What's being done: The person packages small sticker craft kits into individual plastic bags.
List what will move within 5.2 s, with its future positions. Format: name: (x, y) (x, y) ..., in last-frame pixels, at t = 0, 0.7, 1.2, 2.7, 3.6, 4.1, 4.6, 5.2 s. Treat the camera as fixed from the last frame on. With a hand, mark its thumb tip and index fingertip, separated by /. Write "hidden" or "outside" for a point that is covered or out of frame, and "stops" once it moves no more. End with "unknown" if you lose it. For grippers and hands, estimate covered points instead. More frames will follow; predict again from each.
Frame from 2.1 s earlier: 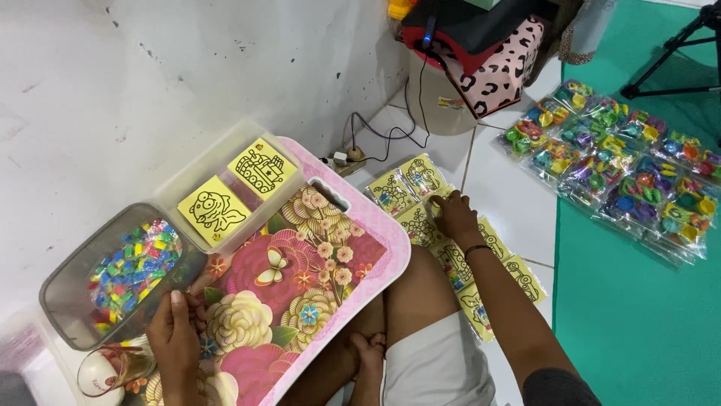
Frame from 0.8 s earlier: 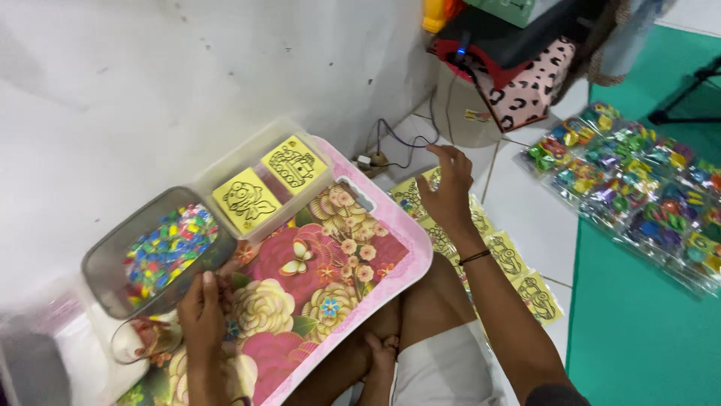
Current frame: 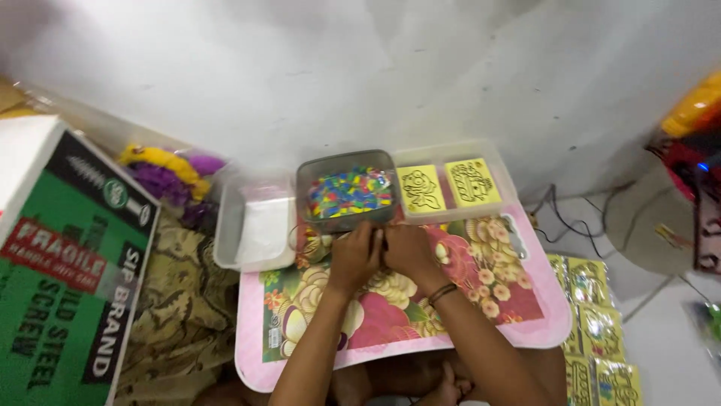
clear plastic bag: hidden hidden (309, 220) (428, 210) (436, 227) (437, 233) stops
left hand: (378, 230)/(374, 230) (365, 219)/(361, 204) (295, 197)/(296, 186) (391, 227)/(413, 213) (419, 249)/(411, 211) (413, 239)/(417, 243) (408, 235)/(410, 240) (406, 236)/(408, 241)
right hand: (382, 240)/(388, 237) (410, 233)/(415, 234) (416, 230)/(431, 237) (460, 214)/(453, 229) (470, 220)/(465, 218) (465, 224)/(461, 222) (468, 223)/(466, 221) (467, 226)/(461, 227)

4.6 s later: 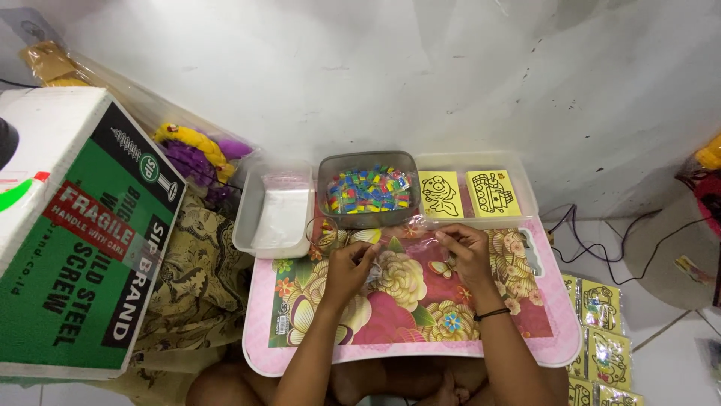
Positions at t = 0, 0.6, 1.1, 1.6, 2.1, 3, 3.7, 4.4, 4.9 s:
yellow fish picture card: (440, 194) (440, 194) (440, 194) (440, 194) (440, 194) (440, 194) (452, 179) (467, 235) (468, 235)
left hand: (378, 247)/(379, 251) (375, 247)/(377, 252) (370, 246)/(370, 267) (380, 256)/(381, 254) (379, 253)/(380, 264) stops
right hand: (439, 236)/(438, 233) (439, 239)/(432, 239) (450, 226)/(423, 233) (450, 225)/(422, 224) (483, 225)/(462, 235) (443, 214)/(469, 206) (464, 188)/(473, 186) (497, 225)/(493, 221) (503, 226)/(494, 219)

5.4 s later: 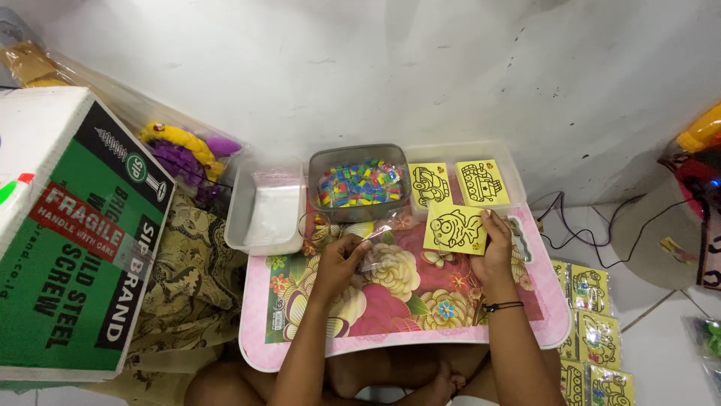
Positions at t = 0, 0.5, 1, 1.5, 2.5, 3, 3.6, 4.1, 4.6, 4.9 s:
yellow fish picture card: (455, 228) (448, 234) (438, 238) (429, 238) (463, 222) (454, 230) (432, 242) (419, 245) (410, 249) (403, 246)
clear plastic bag: (394, 241) (399, 243) (403, 246) (402, 247) (403, 245) (401, 241) (404, 245) stops
right hand: (486, 213)/(478, 208) (474, 216)/(468, 208) (455, 225)/(453, 214) (444, 233)/(444, 222) (487, 217)/(486, 206) (476, 221)/(475, 210) (451, 233)/(449, 223) (437, 241)/(434, 229) stops

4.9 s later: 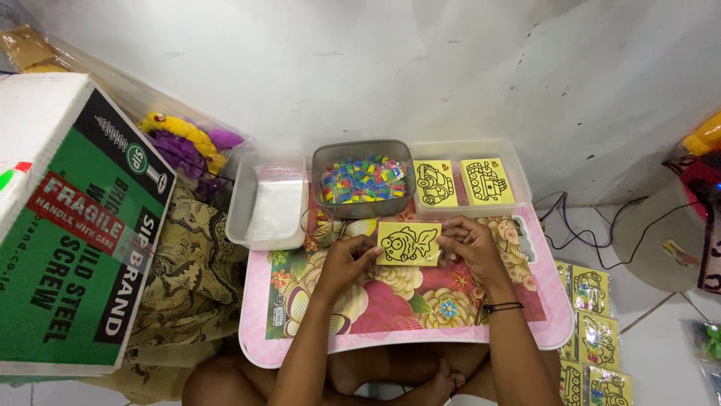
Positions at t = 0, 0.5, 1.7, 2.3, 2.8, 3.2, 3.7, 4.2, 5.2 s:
yellow fish picture card: (408, 244) (403, 239) (393, 243) (386, 247) (384, 241) stops
clear plastic bag: (412, 244) (410, 239) (405, 242) (402, 245) (402, 240) (404, 239) (398, 244) (392, 237) (393, 240)
left hand: (380, 249)/(380, 252) (377, 247)/(377, 248) (379, 246)/(373, 251) (378, 247)/(379, 239) (368, 238)/(375, 235) (368, 238)/(376, 234) (362, 240)/(368, 236) (363, 234)/(370, 232) (363, 235)/(370, 229)
right hand: (441, 239)/(444, 230) (437, 244)/(439, 226) (431, 249)/(426, 242) (429, 254)/(420, 246) (436, 239)/(424, 226) (462, 221)/(453, 209) (417, 189)/(412, 180) (344, 190)/(372, 207) (362, 194)/(360, 189)

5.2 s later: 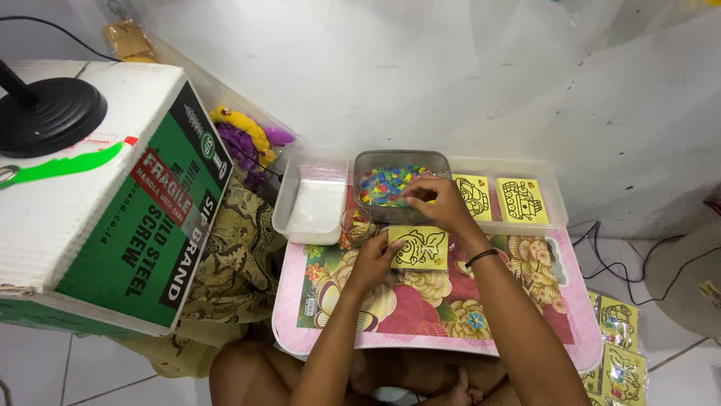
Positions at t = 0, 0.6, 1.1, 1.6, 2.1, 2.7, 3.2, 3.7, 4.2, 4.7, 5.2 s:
small packet of colorful pieces: hidden hidden (395, 197) (407, 186) (463, 192) (492, 242) (486, 238) (481, 235) (476, 232) (462, 246) (436, 251)
right hand: (407, 202)/(405, 197) (411, 195)/(414, 190) (408, 196)/(413, 194) (421, 185)/(420, 186) (482, 194)/(481, 194) (473, 240)/(475, 230) (471, 244)/(466, 236) (472, 243)/(470, 233) (494, 234)/(492, 231) (482, 242)/(479, 239) (457, 248)/(471, 238)

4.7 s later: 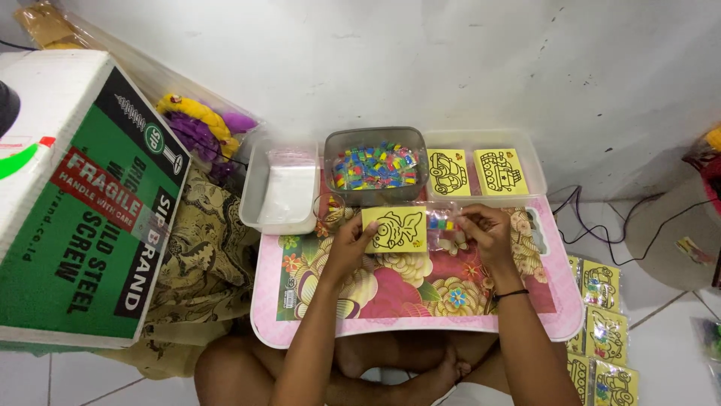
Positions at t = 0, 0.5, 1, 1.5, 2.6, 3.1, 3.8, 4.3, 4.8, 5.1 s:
yellow fish picture card: (394, 229) (400, 237) (401, 244) (397, 240) (402, 240) (403, 244) (404, 246) (403, 246) (400, 242) (396, 236)
clear plastic bag: (413, 228) (417, 236) (420, 242) (415, 237) (419, 238) (420, 244) (420, 245) (419, 244) (418, 240) (412, 234)
small packet of colorful pieces: (440, 224) (413, 232) (399, 235) (393, 229) (390, 227) (392, 227) (389, 229) (390, 228) (388, 226) (382, 222)
left hand: (375, 222)/(383, 218) (384, 231)/(391, 226) (388, 240)/(390, 233) (384, 232)/(386, 233) (387, 233)/(387, 242) (387, 233)/(389, 236) (390, 236)/(389, 243) (387, 234)/(389, 242) (385, 232)/(385, 243) (378, 227)/(383, 235)
right hand: (461, 219)/(458, 215) (435, 226)/(449, 216) (420, 228)/(421, 233) (411, 232)/(408, 225) (411, 231)/(412, 228) (414, 230)/(413, 221) (409, 233)/(413, 230) (411, 234)/(411, 230) (414, 226)/(414, 226) (436, 212)/(434, 219)

